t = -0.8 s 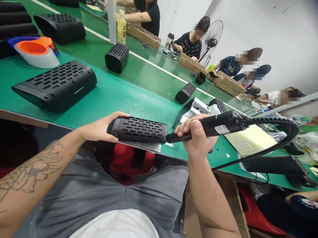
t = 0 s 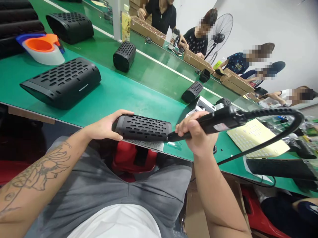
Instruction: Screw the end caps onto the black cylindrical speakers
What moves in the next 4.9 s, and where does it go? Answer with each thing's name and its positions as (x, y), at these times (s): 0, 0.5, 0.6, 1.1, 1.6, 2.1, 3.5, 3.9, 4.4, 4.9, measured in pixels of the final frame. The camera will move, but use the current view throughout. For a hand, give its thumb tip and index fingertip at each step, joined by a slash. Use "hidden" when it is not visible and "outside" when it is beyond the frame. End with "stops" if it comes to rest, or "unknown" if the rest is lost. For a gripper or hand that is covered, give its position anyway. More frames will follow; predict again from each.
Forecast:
black electric screwdriver: (208, 124) (224, 116) (224, 116) (212, 122) (187, 114) (183, 115) (230, 120) (165, 110) (151, 110) (173, 109)
black perforated cylindrical speaker: (143, 129) (149, 128) (149, 129) (149, 129) (146, 129) (146, 129) (153, 129) (145, 130) (143, 130) (147, 129)
left hand: (127, 138)/(133, 114) (134, 140)/(132, 109) (133, 139)/(133, 110) (135, 140)/(135, 115) (136, 140)/(135, 116) (136, 141)/(136, 116) (138, 141)/(138, 117) (141, 142)/(139, 117) (141, 142)/(140, 118) (142, 142)/(136, 119)
right hand: (192, 116)/(193, 122) (223, 101)/(220, 111) (222, 102)/(220, 111) (198, 114)/(192, 117) (166, 110)/(173, 114) (158, 120)/(167, 121) (220, 108)/(211, 113) (139, 105)/(151, 107) (120, 114)/(140, 115) (152, 104)/(159, 110)

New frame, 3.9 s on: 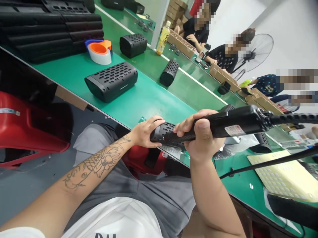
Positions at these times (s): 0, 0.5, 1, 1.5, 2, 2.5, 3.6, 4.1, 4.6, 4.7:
black electric screwdriver: (216, 126) (200, 122) (224, 126) (254, 137) (285, 153) (252, 149) (266, 135) (263, 142) (238, 133) (229, 132)
black perforated cylindrical speaker: (166, 134) (165, 134) (169, 134) (174, 141) (169, 133) (169, 133) (170, 133) (170, 134) (168, 133) (167, 133)
left hand: (160, 145)/(165, 122) (160, 145)/(166, 122) (161, 145)/(162, 122) (171, 174)/(184, 173) (167, 144)/(178, 125) (168, 144)/(178, 125) (171, 145)/(178, 124) (172, 120)/(166, 112) (172, 122)/(166, 116) (173, 122)/(167, 115)
right hand: (197, 117)/(195, 118) (174, 120)/(181, 122) (210, 119)/(202, 123) (249, 122)/(248, 129) (277, 139)/(263, 143) (239, 139)/(232, 141) (258, 121)/(253, 128) (255, 126)/(252, 133) (219, 120)/(216, 127) (215, 120)/(212, 126)

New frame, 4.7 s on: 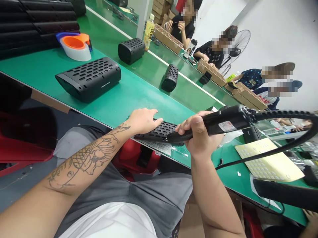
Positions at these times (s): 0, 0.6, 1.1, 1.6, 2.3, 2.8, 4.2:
black electric screwdriver: (210, 124) (206, 125) (247, 119) (249, 131) (188, 115) (180, 111) (250, 135)
black perforated cylindrical speaker: (157, 130) (156, 131) (161, 131) (162, 132) (153, 133) (151, 133) (204, 99)
left hand: (161, 119)/(155, 113) (161, 119)/(156, 113) (160, 118)/(155, 114) (160, 119)/(155, 115) (161, 123)/(156, 126) (154, 125)/(156, 126) (195, 109)/(191, 95)
right hand: (194, 113)/(195, 120) (182, 119)/(187, 124) (240, 106)/(237, 114) (242, 116)/(240, 123) (163, 104)/(171, 110) (150, 108)/(164, 113) (240, 123)/(236, 128)

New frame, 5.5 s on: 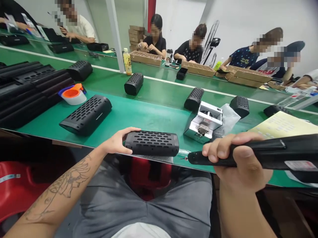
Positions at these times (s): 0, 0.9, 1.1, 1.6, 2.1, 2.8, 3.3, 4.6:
black electric screwdriver: (256, 154) (202, 138) (202, 140) (238, 119) (231, 116) (176, 128) stops
left hand: (134, 153)/(140, 130) (136, 157)/(142, 134) (136, 157)/(143, 134) (138, 156)/(142, 133) (141, 158)/(138, 130) stops
right hand: (237, 146)/(237, 144) (179, 137)/(188, 140) (176, 142)/(186, 144) (216, 109)/(219, 117) (218, 106)/(222, 112) (154, 128)/(166, 128) (149, 135)/(159, 133) (145, 149)/(158, 140)

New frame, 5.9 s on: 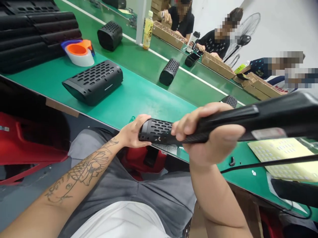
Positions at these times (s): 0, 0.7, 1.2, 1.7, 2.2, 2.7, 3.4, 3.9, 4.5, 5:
black electric screwdriver: (243, 124) (182, 113) (184, 118) (256, 121) (283, 135) (245, 135) (239, 136) (253, 123) (268, 136) (223, 122)
black perforated cylindrical speaker: (161, 132) (157, 132) (155, 132) (162, 130) (164, 129) (164, 129) (164, 129) (165, 130) (166, 131) (162, 131)
left hand: (150, 144)/(152, 118) (152, 145)/(154, 119) (153, 145)/(151, 120) (164, 172)/(177, 168) (168, 142)/(174, 119) (170, 143)/(174, 120) (171, 143)/(174, 120) (175, 136)/(170, 117) (166, 120)/(155, 122) (167, 120)/(156, 122)
right hand: (235, 129)/(204, 124) (152, 121)/(159, 118) (158, 120)/(166, 120) (254, 105)/(247, 115) (271, 119)/(258, 128) (231, 125)/(226, 131) (218, 131)/(217, 136) (250, 107)/(242, 117) (253, 119)/(232, 128) (196, 112)/(196, 121)

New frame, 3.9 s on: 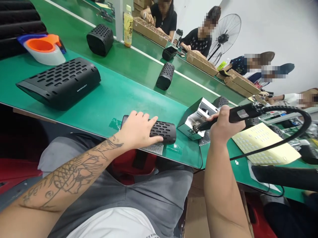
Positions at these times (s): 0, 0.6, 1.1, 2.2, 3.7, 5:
black electric screwdriver: (230, 117) (228, 131) (191, 119) (219, 113) (149, 112) (231, 116)
black perforated cylindrical speaker: (149, 130) (150, 132) (146, 131) (149, 131) (138, 136) (152, 95)
left hand: (159, 135)/(154, 116) (148, 120)/(139, 123) (149, 120)/(140, 122) (148, 119)/(141, 122) (147, 126)/(137, 130) (144, 107)/(139, 88)
right hand: (226, 101)/(220, 112) (212, 114)/(201, 125) (162, 111)/(170, 119) (200, 100)/(197, 106) (113, 112)/(136, 115) (222, 102)/(220, 112)

